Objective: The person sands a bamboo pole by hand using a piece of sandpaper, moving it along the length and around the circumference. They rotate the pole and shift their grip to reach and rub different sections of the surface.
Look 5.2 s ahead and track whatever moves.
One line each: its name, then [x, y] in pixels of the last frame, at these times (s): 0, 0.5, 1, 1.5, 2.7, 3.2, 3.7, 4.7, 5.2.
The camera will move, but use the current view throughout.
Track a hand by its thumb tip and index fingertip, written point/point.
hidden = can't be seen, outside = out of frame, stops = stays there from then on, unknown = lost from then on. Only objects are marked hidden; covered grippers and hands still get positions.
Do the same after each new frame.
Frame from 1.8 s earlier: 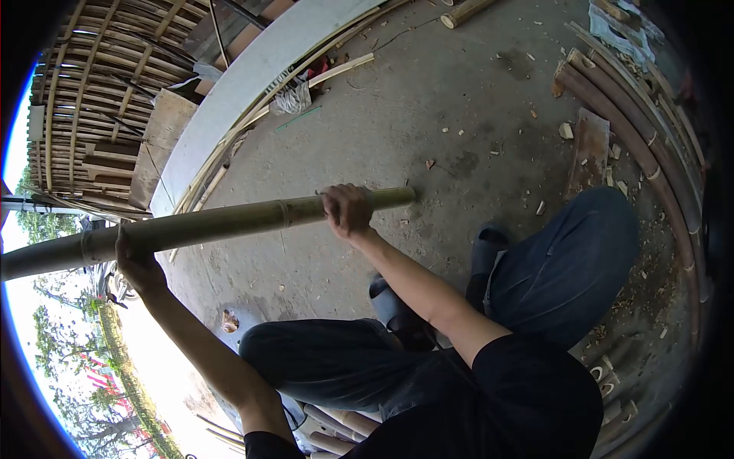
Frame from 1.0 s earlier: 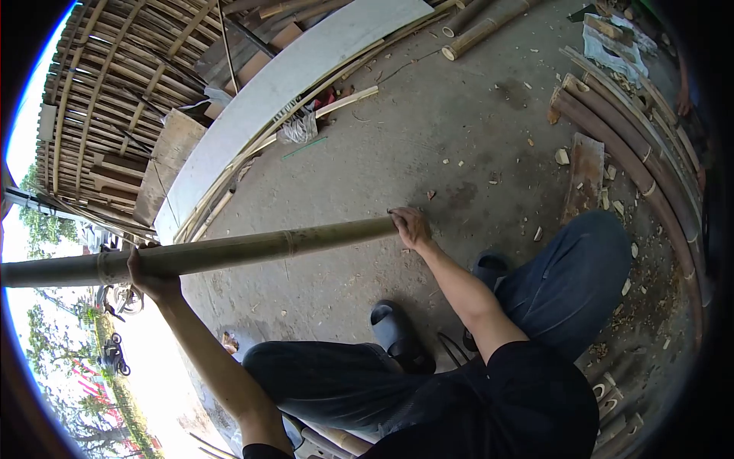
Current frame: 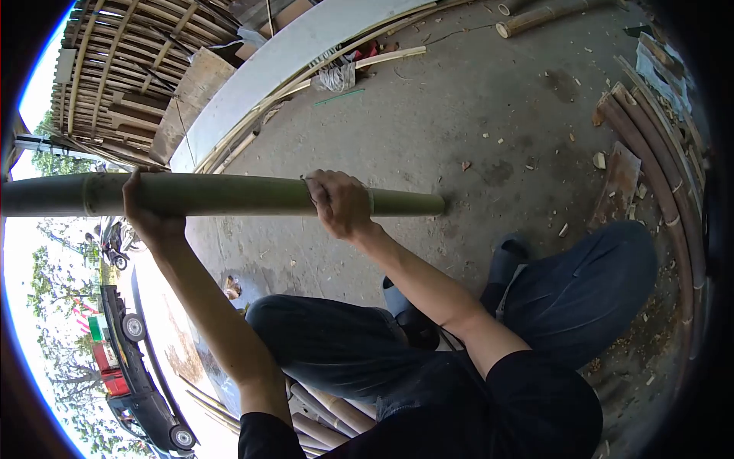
piece of sandpaper: [330, 193] [360, 197] [431, 195] [380, 189] [300, 181] [402, 181] [416, 182] [453, 180] [456, 197]
left hand: [132, 177]/[143, 167] [142, 174]/[149, 178] [148, 188]/[146, 189] [116, 192]/[141, 165] [123, 177]/[136, 168] [126, 203]/[133, 173] [114, 195]/[132, 184] [148, 188]/[154, 184] [146, 187]/[151, 182]
right hand: [318, 185]/[320, 186] [343, 193]/[340, 189] [420, 185]/[419, 182] [363, 199]/[372, 174] [278, 192]/[293, 167] [394, 177]/[392, 174] [408, 175]/[408, 175] [453, 160]/[458, 158] [360, 187]/[367, 162]

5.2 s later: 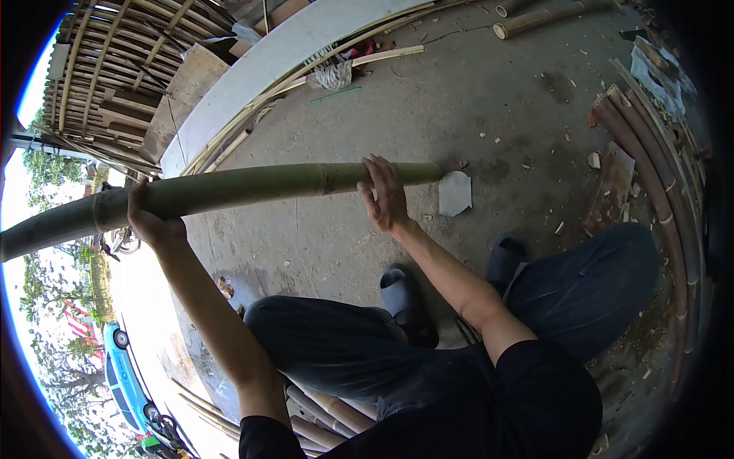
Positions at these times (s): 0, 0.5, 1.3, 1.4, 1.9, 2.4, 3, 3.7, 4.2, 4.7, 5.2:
long green bamboo pole: [224, 188] [219, 191] [213, 176] [213, 175] [209, 186] [209, 168] [274, 195] [277, 206] [272, 194] [273, 171] [276, 176]
piece of sandpaper: [455, 193] [455, 193] [455, 193] [455, 193] [453, 192] [475, 159] [503, 128] [400, 135] [321, 182] [309, 164] [304, 156]
left hand: [140, 184]/[144, 179] [141, 186]/[145, 182] [127, 171]/[124, 177] [118, 180]/[126, 178] [107, 191]/[122, 176] [113, 193]/[126, 171] [111, 306]/[117, 242] [135, 266]/[145, 253] [135, 265]/[152, 237] [411, 419]/[408, 414] unknown
right hand: [362, 185]/[368, 160] [402, 175]/[403, 156] [342, 213]/[357, 171] [360, 209]/[376, 172] [455, 187]/[458, 171] [484, 147]/[477, 138] [508, 113]/[498, 104] [405, 108]/[407, 95] [337, 189]/[315, 152] [334, 160]/[310, 136] [328, 164]/[309, 143]

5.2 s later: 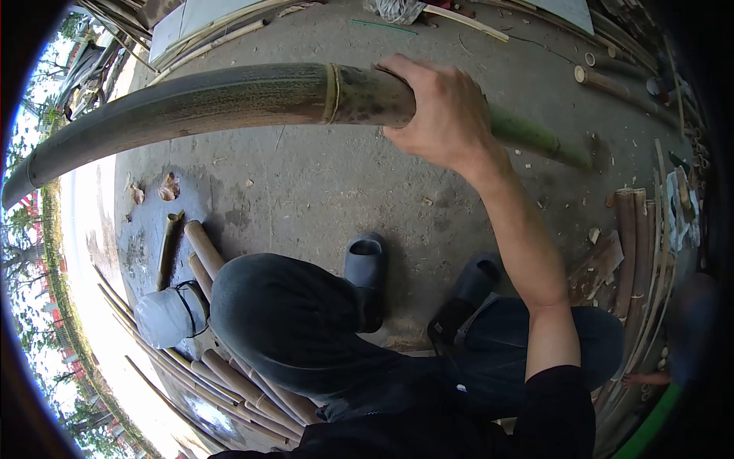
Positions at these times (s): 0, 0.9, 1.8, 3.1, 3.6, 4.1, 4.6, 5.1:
long green bamboo pole: [312, 93] [296, 159] [182, 178] [280, 110] [300, 145] [300, 135] [289, 144] [304, 139]
piece of sandpaper: [399, 96] [395, 174] [530, 192] [497, 115] [385, 168] [518, 156] [329, 196] [533, 159]
right hand: [393, 114]/[385, 73] [388, 168]/[379, 129] [501, 123]/[480, 120] [479, 69]/[471, 70] [366, 113]/[383, 130] [512, 121]/[508, 128] [331, 103]/[347, 112] [527, 126]/[522, 132]

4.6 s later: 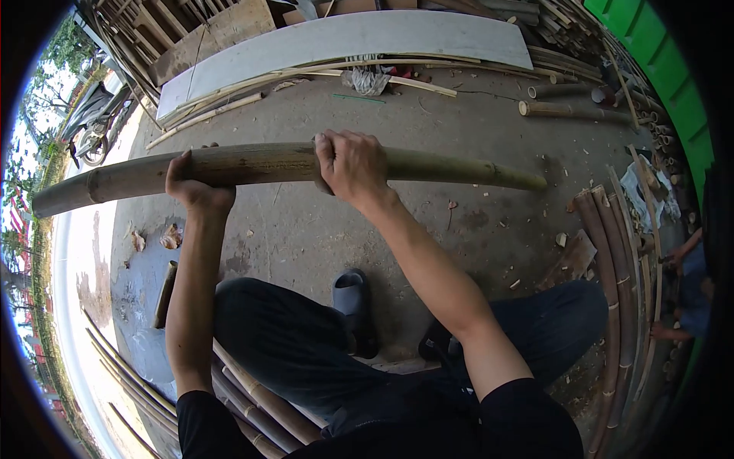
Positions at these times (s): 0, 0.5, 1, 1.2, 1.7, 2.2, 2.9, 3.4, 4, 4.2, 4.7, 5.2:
long green bamboo pole: [300, 162] [306, 168] [307, 170] [307, 168] [306, 176] [313, 165] [306, 163] [323, 157] [317, 158] [299, 157] [315, 159] [318, 160]
piece of sandpaper: [329, 164] [472, 171] [463, 172] [440, 167] [464, 172] [368, 162] [342, 158] [379, 149] [479, 163] [333, 152] [495, 170] [371, 160]
left hand: [183, 156]/[195, 146] [193, 163]/[201, 158] [192, 164]/[200, 159] [191, 161]/[200, 156] [197, 167]/[207, 166] [185, 155]/[194, 150] [184, 154]/[194, 147] [173, 152]/[189, 136] [176, 153]/[190, 139] [174, 152]/[190, 135] [179, 155]/[195, 141] [177, 154]/[196, 140]
right hand: [326, 135]/[334, 146] [465, 151]/[465, 158] [455, 162]/[459, 162] [430, 161]/[433, 162] [454, 159]/[457, 161] [359, 142]/[366, 162] [331, 140]/[341, 158] [361, 139]/[376, 166] [463, 148]/[464, 159] [311, 153]/[323, 137] [486, 156]/[477, 160] [380, 176]/[356, 137]

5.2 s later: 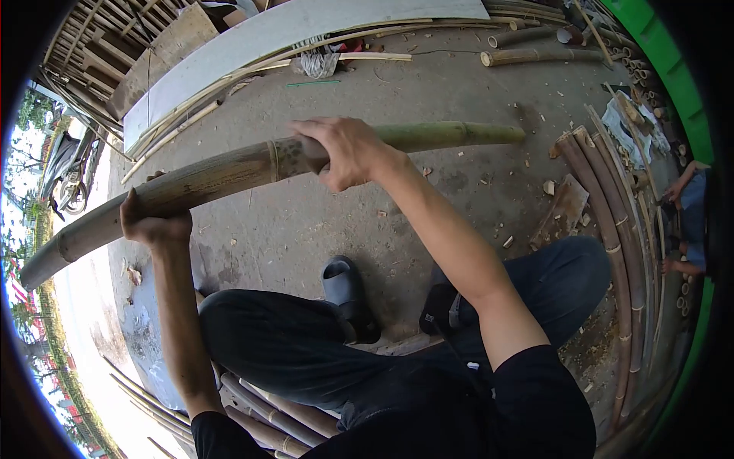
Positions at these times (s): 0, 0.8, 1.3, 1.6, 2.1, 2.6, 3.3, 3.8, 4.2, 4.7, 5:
long green bamboo pole: [262, 163] [259, 161] [262, 155] [262, 155] [264, 158] [258, 177] [245, 177] [263, 168] [256, 171] [263, 157] [261, 167]
piece of sandpaper: [317, 149] [254, 155] [437, 127] [226, 160] [469, 131] [285, 164] [256, 154] [443, 129] [237, 175] [481, 137] [398, 144]
left hand: [130, 195]/[145, 175] [128, 192]/[140, 173] [119, 195]/[134, 168] [116, 194]/[134, 165] [118, 199]/[134, 170] [138, 202]/[148, 193] [135, 200]/[146, 189] [135, 200]/[146, 186] [129, 203]/[142, 184] [114, 205]/[138, 164] [117, 204]/[131, 178]
right hand: [329, 164]/[296, 129] [222, 146]/[247, 154] [420, 114]/[417, 121] [209, 147]/[230, 156] [459, 113]/[449, 118] [263, 150]/[276, 160] [225, 173]/[228, 159] [424, 119]/[421, 125] [221, 155]/[248, 171] [473, 126]/[472, 129] [382, 126]/[392, 149]

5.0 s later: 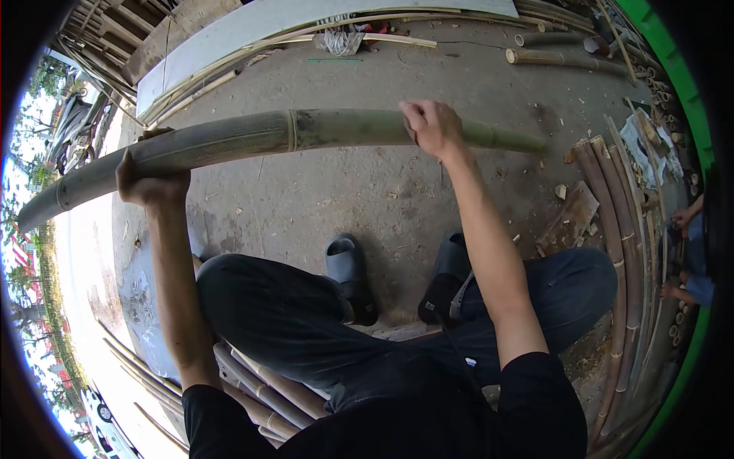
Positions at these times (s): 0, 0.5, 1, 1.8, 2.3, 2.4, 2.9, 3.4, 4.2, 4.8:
long green bamboo pole: [278, 132] [278, 135] [253, 139] [253, 142] [282, 131] [280, 132] [276, 133] [264, 140] [261, 136] [285, 139]
piece of sandpaper: [419, 124] [486, 136] [271, 139] [245, 143] [461, 128] [366, 120] [469, 140] [258, 136] [273, 130] [346, 117]
left hand: [124, 160]/[141, 135] [118, 175]/[137, 136] [114, 175]/[133, 134] [117, 174]/[138, 138] [113, 174]/[137, 131] [113, 174]/[136, 129] [127, 167]/[147, 134] [120, 175]/[140, 140] [120, 170]/[138, 138] [112, 185]/[130, 139]
right hand: [404, 104]/[411, 129] [480, 118]/[476, 125] [265, 112]/[284, 123] [238, 120]/[260, 128] [446, 111]/[449, 121] [344, 103]/[360, 130] [465, 121]/[458, 116] [224, 138]/[244, 127] [256, 114]/[274, 125] [332, 108]/[336, 115]

